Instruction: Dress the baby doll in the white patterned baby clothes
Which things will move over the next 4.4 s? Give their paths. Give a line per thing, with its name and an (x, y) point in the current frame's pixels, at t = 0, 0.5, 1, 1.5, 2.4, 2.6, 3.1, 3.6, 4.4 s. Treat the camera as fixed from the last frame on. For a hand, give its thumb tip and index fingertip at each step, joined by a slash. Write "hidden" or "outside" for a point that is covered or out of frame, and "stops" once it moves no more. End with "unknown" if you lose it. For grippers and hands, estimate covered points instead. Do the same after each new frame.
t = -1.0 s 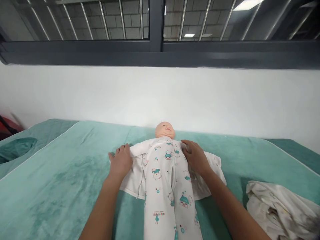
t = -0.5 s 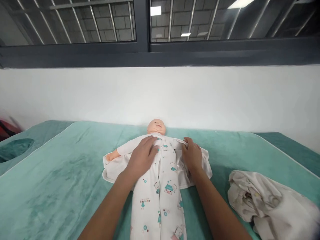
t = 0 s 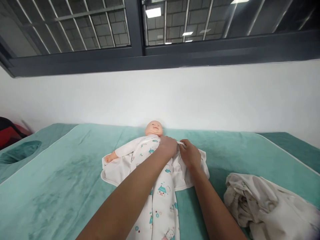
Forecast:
baby doll: (151, 141) (137, 141) (137, 142) (146, 146) (149, 150) stops
white baby pants with teal print: (161, 197) (161, 197) (161, 197) (161, 197) (154, 216) (155, 222) (149, 225) (146, 219) outside
white baby shirt with teal print: (184, 172) (178, 166) (176, 166) (180, 175) stops
left hand: (173, 150)/(173, 147) (157, 144)/(159, 140) (157, 142)/(159, 138) (153, 145)/(153, 141) (132, 162)/(128, 167) (130, 166)/(128, 167) (124, 198)/(118, 193) (116, 226)/(119, 204) outside
right hand: (182, 145)/(180, 142) (186, 143)/(182, 142) (188, 145)/(186, 141) (189, 139)/(187, 136) (156, 160)/(165, 164) (158, 167)/(165, 172) (153, 193)/(165, 193) (151, 222)/(160, 208) outside

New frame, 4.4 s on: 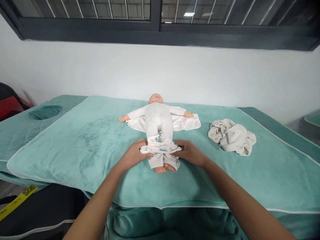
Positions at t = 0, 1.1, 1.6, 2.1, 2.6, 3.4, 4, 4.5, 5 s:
baby doll: (158, 117) (158, 117) (158, 117) (158, 117) (158, 117) (159, 112) (110, 104) stops
white baby pants with teal print: (161, 152) (171, 165) (160, 142) (145, 142) (138, 162) (136, 140) (136, 140) (136, 140) (140, 155)
white baby shirt with teal print: (182, 123) (182, 123) (182, 123) (182, 123) (182, 123) (182, 123) (182, 123) (182, 123) (170, 125)
left hand: (154, 153)/(149, 150) (162, 147)/(161, 148) (151, 138)/(148, 129) (138, 105)/(124, 87) (136, 135)/(133, 127) (153, 116)/(156, 117) (96, 103)/(103, 111) (98, 108)/(95, 108) (155, 129)/(150, 132)
right hand: (171, 153)/(176, 152) (189, 151)/(192, 159) (187, 127)/(201, 123) (158, 69)/(166, 88) (156, 115)/(157, 111) (154, 97)/(154, 102) (115, 91)/(117, 91) (138, 97)/(143, 104) (165, 124)/(168, 123)

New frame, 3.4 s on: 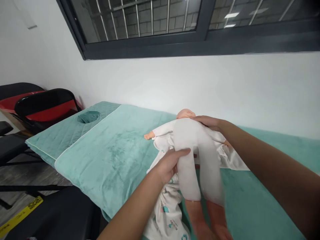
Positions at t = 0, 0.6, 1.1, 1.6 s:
baby doll: (192, 135) (136, 117) (139, 120) (139, 120)
white baby shirt with teal print: (227, 157) (227, 157) (227, 157) (210, 161)
left hand: (190, 149)/(192, 148) (127, 120)/(132, 128) (127, 125)/(125, 123) (193, 173)/(185, 173)
right hand: (189, 117)/(188, 122) (146, 106)/(147, 104) (168, 113)/(172, 120) (207, 163)/(208, 160)

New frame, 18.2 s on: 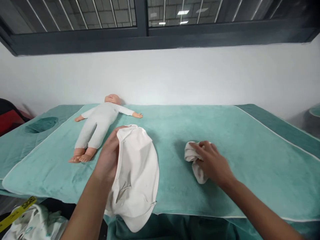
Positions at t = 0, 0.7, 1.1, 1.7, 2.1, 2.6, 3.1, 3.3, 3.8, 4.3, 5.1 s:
cream patterned baby shirt: (135, 177) (139, 192) (148, 182) (156, 159) (165, 154) (167, 163) (160, 143) (158, 144) (158, 139) (159, 138) (153, 139)
crumpled cream baby pants: (197, 160) (233, 160) stops
left hand: (126, 132)/(127, 131) (161, 149)/(165, 146) (150, 156)/(153, 143) (123, 145)/(135, 129) (92, 155)/(114, 136) (124, 136)/(122, 141) (149, 135)/(152, 133) (150, 133)/(152, 128) (148, 128)/(147, 122) (152, 127)/(148, 123) (155, 167)/(157, 152)
right hand: (201, 155)/(193, 143) (155, 163)/(152, 164) (167, 146)/(159, 141) (185, 139)/(173, 132) (226, 137)/(205, 128) (207, 131)/(203, 130) (170, 131)/(166, 127) (164, 135)/(161, 131) (166, 127)/(167, 119) (165, 127)/(166, 120) (193, 151)/(189, 148)

